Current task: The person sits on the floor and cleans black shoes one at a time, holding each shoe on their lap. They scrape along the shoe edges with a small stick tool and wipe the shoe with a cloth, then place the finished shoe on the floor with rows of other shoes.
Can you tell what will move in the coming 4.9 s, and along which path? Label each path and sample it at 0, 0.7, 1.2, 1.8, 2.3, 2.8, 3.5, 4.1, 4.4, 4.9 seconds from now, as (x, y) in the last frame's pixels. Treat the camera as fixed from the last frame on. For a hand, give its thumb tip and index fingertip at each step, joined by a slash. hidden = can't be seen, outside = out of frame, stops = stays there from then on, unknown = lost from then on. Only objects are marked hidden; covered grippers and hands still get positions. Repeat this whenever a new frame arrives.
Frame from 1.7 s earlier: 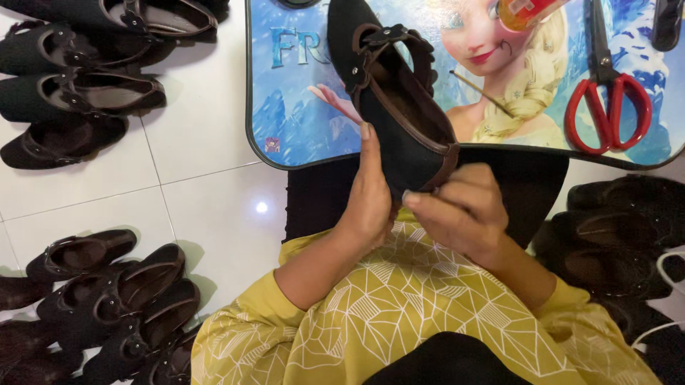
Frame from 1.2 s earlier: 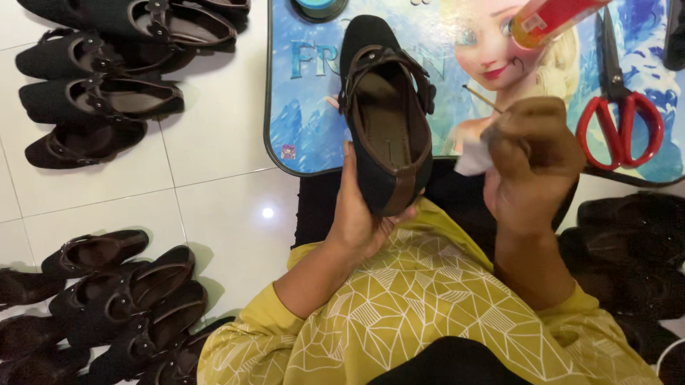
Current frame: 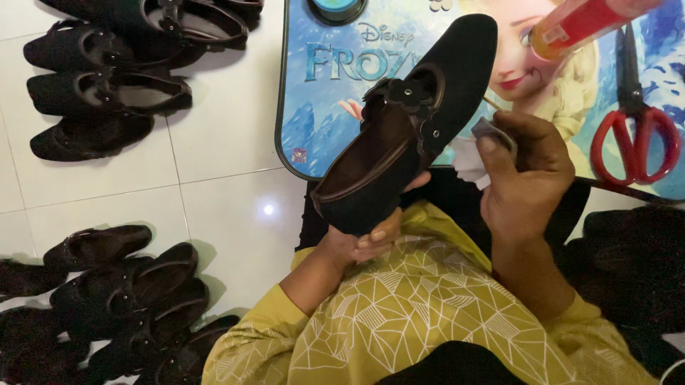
black shoe with flower strap: (409, 123) (308, 150) (212, 199) (140, 149) (52, 178) (75, 203) stops
black shoe with flower strap: (107, 93) (107, 93) (107, 93) (107, 93) (107, 93) (107, 93) (131, 91) (358, 145) (368, 168) (383, 170)
small white cloth: (476, 155) (502, 97) hidden hidden hidden (400, 72) (387, 69) (393, 174) (481, 124) (466, 130)
left hand: (364, 180)/(423, 180) (270, 207)/(305, 199) (181, 233)/(209, 224) (134, 174)/(121, 169) (25, 182)/(31, 190) (58, 82)/(43, 104) (130, 125)/(143, 102) (311, 209)/(331, 190) (352, 221)/(367, 213) (354, 218)/(376, 214)
right hand: (484, 139)/(504, 121) (505, 84)/(513, 80) (410, 85)/(413, 79) (339, 58)/(341, 54) (377, 60)/(379, 58) (395, 69)/(396, 67) (380, 64)/(388, 54) (414, 172)/(406, 171) (467, 126)/(474, 120) (448, 125)/(450, 118)

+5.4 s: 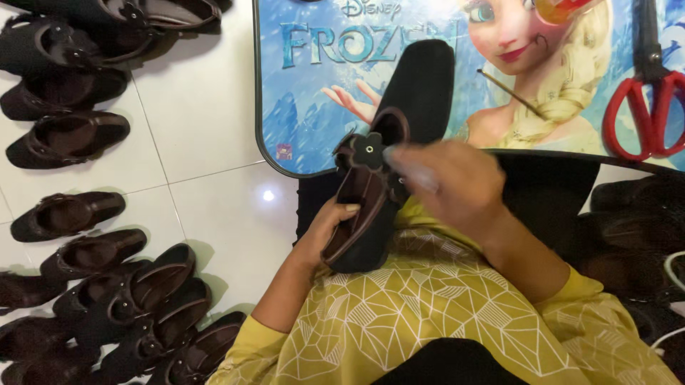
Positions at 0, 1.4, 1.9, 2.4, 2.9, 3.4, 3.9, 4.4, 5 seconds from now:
black shoe with flower strap: (387, 155) (392, 108) (395, 96) (394, 104) (395, 102) (387, 104) (393, 102) (402, 95) (399, 98)
small white cloth: (412, 171) hidden hidden outside (402, 140) (449, 96) (443, 91) (473, 132) (418, 186)
left hand: (353, 209)/(373, 191) (350, 135)/(342, 113) (413, 131)/(388, 126) (405, 99)/(409, 115) (388, 98)/(402, 110) (376, 97)/(393, 102) (387, 96)/(400, 107) (399, 87)/(407, 109) (327, 166)/(324, 168)

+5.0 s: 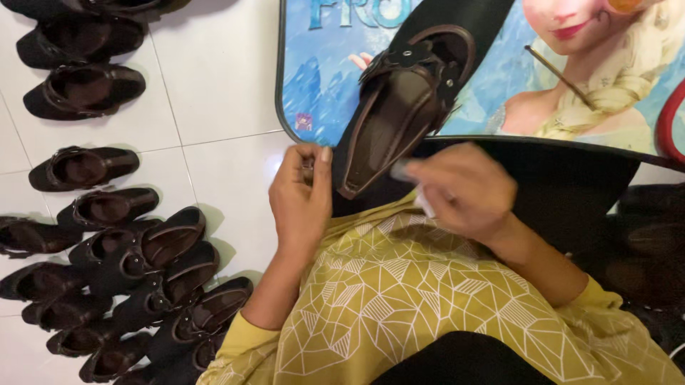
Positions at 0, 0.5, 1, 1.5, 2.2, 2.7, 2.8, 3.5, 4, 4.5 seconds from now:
black shoe with flower strap: (412, 86) (414, 84) (457, 122) (441, 111) (457, 130) (452, 133) (454, 133) (458, 129) (458, 134) (459, 137)
small white cloth: (415, 187) (437, 179) (412, 261) (427, 143) (549, 0) (485, 66) (516, 36) (560, 30) (535, 60) (525, 88)
left hand: (325, 153)/(323, 155) (329, 146)/(392, 146) (387, 189)/(394, 150) (375, 186)/(388, 155) (396, 200)/(395, 154) (397, 204)/(399, 153) (397, 204)/(397, 154) (396, 199)/(395, 153) (400, 207)/(398, 155) (403, 209)/(402, 155)
right hand: (424, 172)/(411, 163) (447, 178)/(436, 166) (442, 260)/(425, 254) (439, 173)/(423, 148) (535, 58)/(531, 22) (511, 92)/(497, 70) (526, 76)/(514, 53) (572, 40)/(577, 22) (520, 63)/(521, 48) (523, 82)/(526, 65)

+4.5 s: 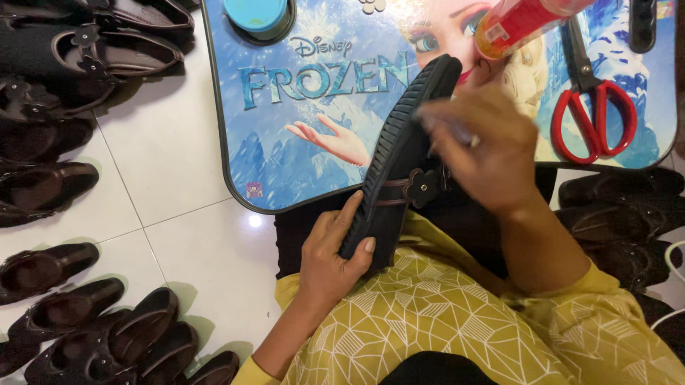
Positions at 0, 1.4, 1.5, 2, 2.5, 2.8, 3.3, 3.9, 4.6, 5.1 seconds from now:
black shoe with flower strap: (400, 169) (387, 153) (390, 153) (366, 148) (361, 151) (368, 152) (434, 213) (396, 217) (413, 214) (412, 212)
small white cloth: (439, 123) hidden hidden (526, 172) (434, 209) (449, 212) (437, 221) (567, 105) stops
thin wooden stick tool: (462, 116) (462, 116) (462, 116) (462, 116) (462, 116) (462, 116) (462, 116) (453, 114) (457, 199) (443, 207)
left hand: (369, 239)/(358, 193) (340, 218)/(345, 186) (338, 217)/(345, 190) (316, 209)/(328, 208) (325, 93)/(292, 70) (368, 103)/(350, 66) (452, 229)/(445, 167) (388, 159)/(372, 126) (428, 150)/(414, 108) (432, 150)/(417, 104)
right hand: (434, 121)/(432, 109) (402, 297)/(380, 263) (395, 287)/(396, 265) (551, 166)/(537, 161) (428, 208)/(430, 193) (448, 215)/(448, 198) (450, 235)/(454, 226) (474, 134)/(477, 120) (473, 204)/(479, 200) (464, 211)/(463, 206)

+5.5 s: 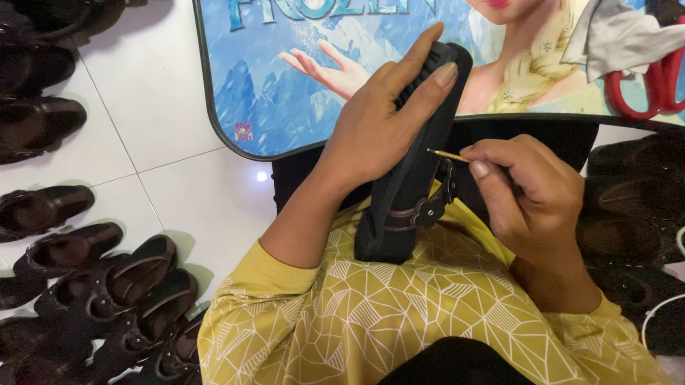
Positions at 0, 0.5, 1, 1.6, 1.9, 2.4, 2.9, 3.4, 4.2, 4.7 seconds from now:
black shoe with flower strap: (414, 160) (413, 160) (412, 160) (412, 160) (413, 159) (413, 158) (391, 124) (372, 162) (377, 150) (378, 152)
thin wooden stick tool: (454, 157) (450, 157) (450, 159) (453, 153) (451, 160) (451, 159) (495, 121) (447, 100) stops
left hand: (448, 78)/(434, 20) (442, 83)/(430, 27) (446, 80)/(432, 22) (444, 83)/(430, 24) (446, 83)/(430, 24) (448, 80)/(432, 19) (443, 5)/outside (460, 40)/(454, 65) (476, 19)/(471, 44) (478, 22)/(472, 46)
right hand: (477, 157)/(472, 152) (473, 164)/(473, 158) (473, 160)/(468, 156) (470, 168)/(471, 156) (467, 170)/(471, 159) (474, 163)/(465, 157) (514, 134)/(508, 125) (464, 106)/(466, 89) (474, 103)/(467, 90) (470, 111)/(471, 90)

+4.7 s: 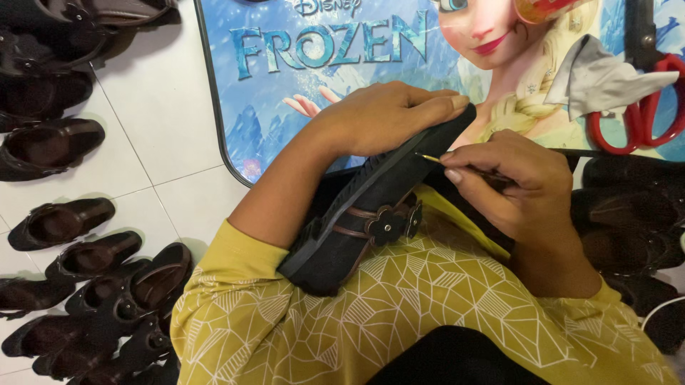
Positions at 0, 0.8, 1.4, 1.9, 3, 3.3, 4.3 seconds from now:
black shoe with flower strap: (375, 203) (374, 202) (374, 203) (375, 203) (358, 201) (346, 201) (370, 183)
small white cloth: (601, 82) (601, 82) (601, 82) (601, 82) (601, 82) (541, 88) (641, 34)
thin wooden stick tool: (439, 161) (439, 162) (439, 163) (440, 164) (483, 101) (494, 104) (494, 104)
left hand: (458, 105)/(459, 107) (457, 107)/(456, 108) (458, 105)/(456, 103) (459, 107)/(457, 104) (412, 110)/(424, 103) (359, 135)/(376, 93) (385, 144)/(409, 75)
right hand: (454, 173)/(454, 157) (456, 172)/(454, 161) (455, 166)/(451, 160) (453, 168)/(454, 158) (479, 111)/(485, 87) (551, 90)/(570, 66) (640, 57)/(661, 20)

